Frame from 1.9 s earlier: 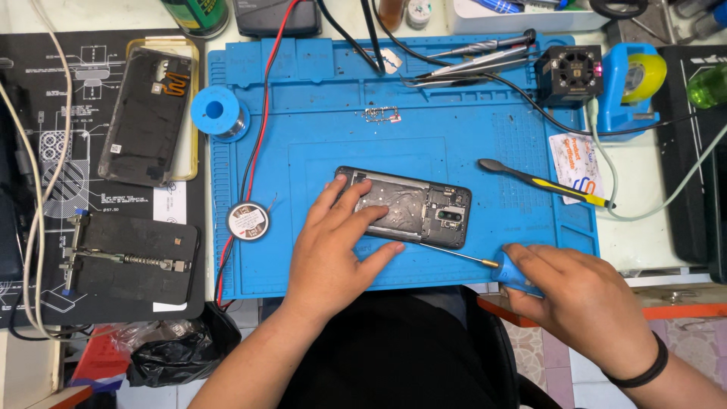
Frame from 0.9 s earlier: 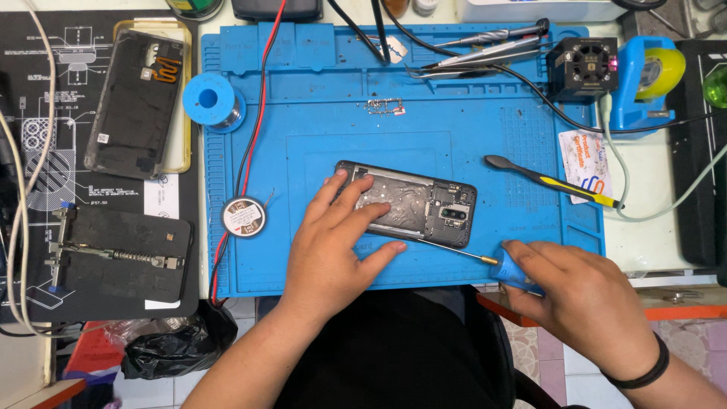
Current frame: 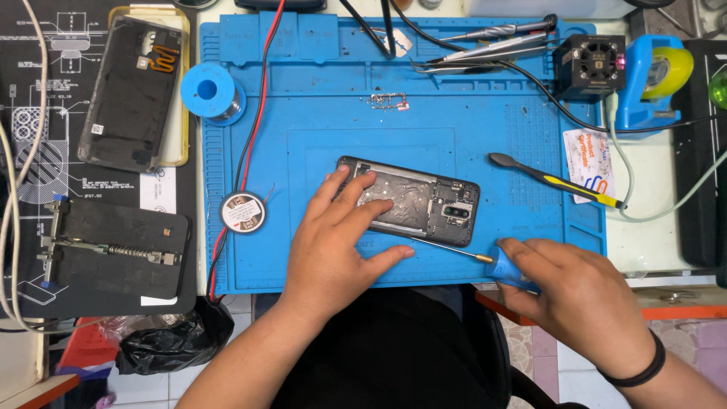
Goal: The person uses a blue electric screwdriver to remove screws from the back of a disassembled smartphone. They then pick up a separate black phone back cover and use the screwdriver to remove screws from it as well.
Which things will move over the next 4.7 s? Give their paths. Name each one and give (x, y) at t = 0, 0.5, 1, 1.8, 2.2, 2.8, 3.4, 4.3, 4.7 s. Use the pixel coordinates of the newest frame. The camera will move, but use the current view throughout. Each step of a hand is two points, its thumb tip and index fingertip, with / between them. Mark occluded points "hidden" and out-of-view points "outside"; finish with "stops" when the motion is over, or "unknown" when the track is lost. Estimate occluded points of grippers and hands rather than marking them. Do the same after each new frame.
blue electric screwdriver: (507, 268) (498, 265) (503, 263) (489, 260) (482, 264) (484, 262) (477, 260) (466, 255) (467, 256)
left hand: (407, 252)/(385, 205) (401, 242)/(386, 204) (400, 242)/(389, 202) (402, 244)/(392, 202) (403, 246)/(389, 202) (403, 248)/(387, 204) (400, 243)/(381, 197) (403, 243)/(365, 176) (405, 243)/(367, 177)
right hand: (498, 288)/(500, 245) (487, 287)/(487, 235) (491, 286)/(494, 236) (484, 285)/(485, 235) (480, 291)/(481, 239) (481, 290)/(484, 239) (478, 284)/(479, 235) (469, 278)/(464, 228) (471, 279)/(467, 230)

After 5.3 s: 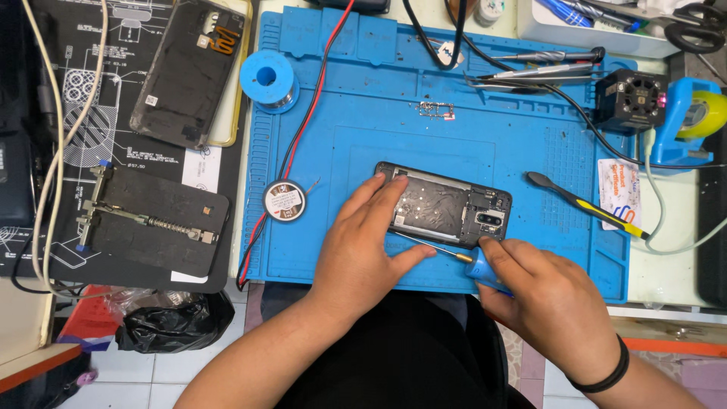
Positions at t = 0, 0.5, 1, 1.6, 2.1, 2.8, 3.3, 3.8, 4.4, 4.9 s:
blue electric screwdriver: (483, 268) (478, 268) (478, 268) (471, 266) (470, 266) (465, 266) (469, 268) (469, 268) (463, 266) (463, 266)
left hand: (432, 252)/(401, 179) (428, 255)/(387, 162) (427, 255)/(385, 160) (425, 253)/(383, 158) stops
right hand: (485, 290)/(485, 241) (479, 288)/(479, 240) (479, 288)/(479, 240) (471, 288)/(472, 238) (469, 287)/(471, 237) (463, 287)/(467, 235) (470, 288)/(469, 239) (468, 289)/(468, 239) stops

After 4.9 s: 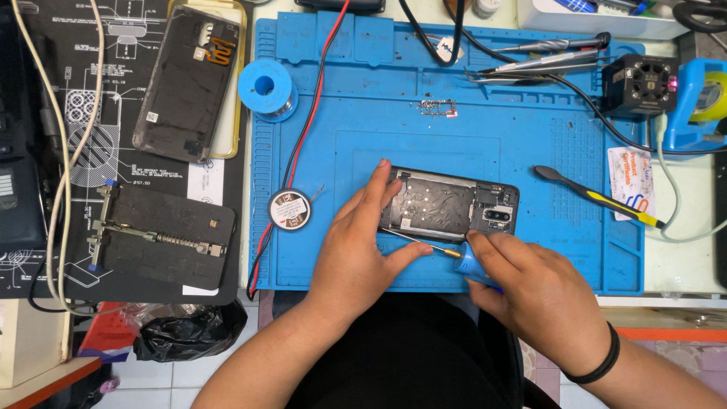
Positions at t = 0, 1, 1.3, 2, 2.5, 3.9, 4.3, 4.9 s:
blue electric screwdriver: (471, 264) (484, 266) (477, 255) (521, 286) (523, 290) (487, 324) (484, 328) (483, 334)
disassembled black smartphone: (446, 206) (446, 206) (446, 206) (429, 196) (433, 201) stops
left hand: (430, 253)/(380, 158) (430, 257)/(380, 159) (429, 256)/(379, 158) (405, 245)/(373, 150) (414, 282)/(359, 199) (396, 283)/(361, 211) stops
right hand: (472, 287)/(471, 235) (483, 287)/(480, 236) (475, 280)/(476, 228) (507, 313)/(506, 256) (513, 317)/(513, 262) (477, 348)/(480, 284) (476, 347)/(481, 288) (475, 355)/(482, 292)

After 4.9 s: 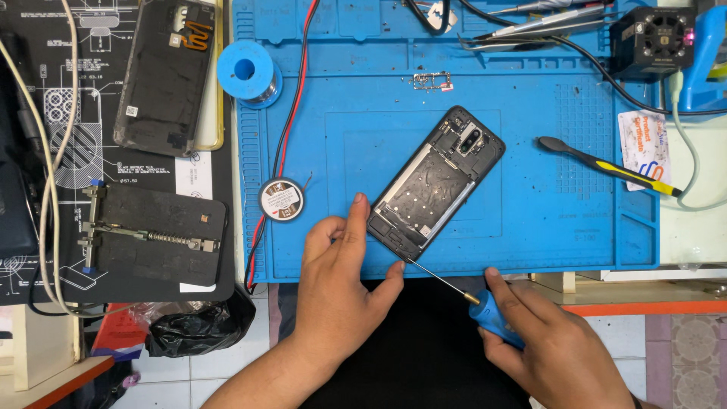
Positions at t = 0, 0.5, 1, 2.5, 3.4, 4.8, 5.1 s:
blue electric screwdriver: (491, 315) (497, 315) (483, 313) (500, 343) (472, 342) (542, 311) (538, 303)
left hand: (397, 269)/(357, 197) (397, 268)/(359, 197) (395, 268)/(355, 197) (399, 345)/(395, 329) (346, 367)/(331, 370) (440, 303)/(416, 235) (425, 320)/(420, 271)
right hand: (484, 337)/(489, 273) (493, 337)/(489, 269) (473, 335)/(481, 267) (486, 372)/(481, 317) (453, 361)/(459, 349) (531, 328)/(522, 264) (522, 317)/(517, 256)

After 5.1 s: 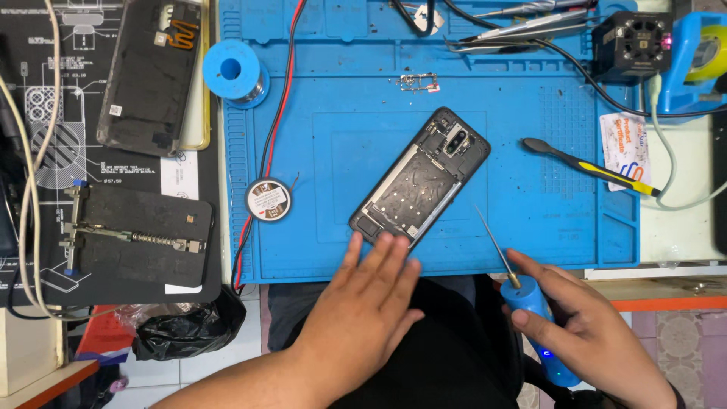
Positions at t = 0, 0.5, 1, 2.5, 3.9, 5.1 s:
blue electric screwdriver: (526, 301) (480, 320) (467, 316) (489, 310) (513, 299) (522, 302)
disassembled black smartphone: (420, 182) (421, 185) (427, 186) (431, 187) (428, 187) (398, 204)
left hand: (415, 320)/(410, 270) (394, 276)/(330, 204) (403, 276)/(337, 205) (408, 270)/(343, 205) (397, 265)/(361, 213) (420, 302)/(420, 237)
right hand: (511, 315)/(506, 255) (472, 343)/(465, 296) (459, 341)/(455, 294) (486, 337)/(482, 288) (516, 304)/(502, 262) (512, 308)/(508, 302)

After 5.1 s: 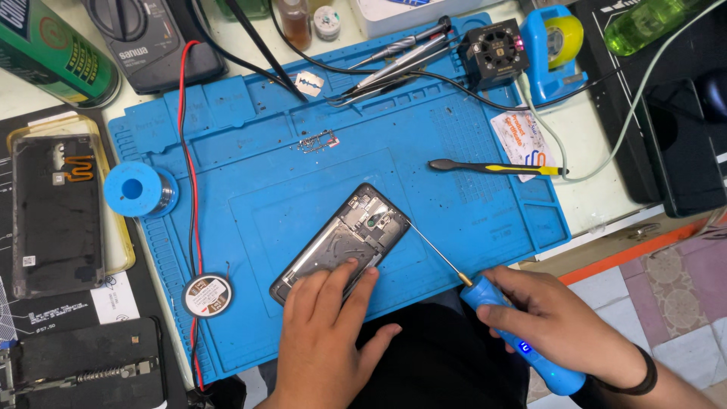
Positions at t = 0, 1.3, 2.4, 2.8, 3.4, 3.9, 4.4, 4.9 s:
blue electric screwdriver: (486, 300) (474, 281) (488, 194) (442, 184) (391, 205) (494, 186) (447, 163) (422, 178)
disassembled black smartphone: (342, 247) (343, 250) (354, 254) (361, 252) (358, 261) (359, 250) stops
left hand: (392, 334)/(370, 272) (399, 328)/(366, 269) (359, 326)/(313, 284) (353, 317)/(276, 278) (360, 319)/(252, 290) (363, 316)/(281, 259) (360, 301)/(263, 281) (363, 302)/(257, 285)
right hand: (478, 309)/(475, 303) (464, 294)/(480, 284) (488, 224)/(470, 177) (456, 205)/(417, 168) (420, 221)/(368, 194) (508, 214)/(474, 171) (463, 186)/(422, 151) (444, 199)/(400, 166)

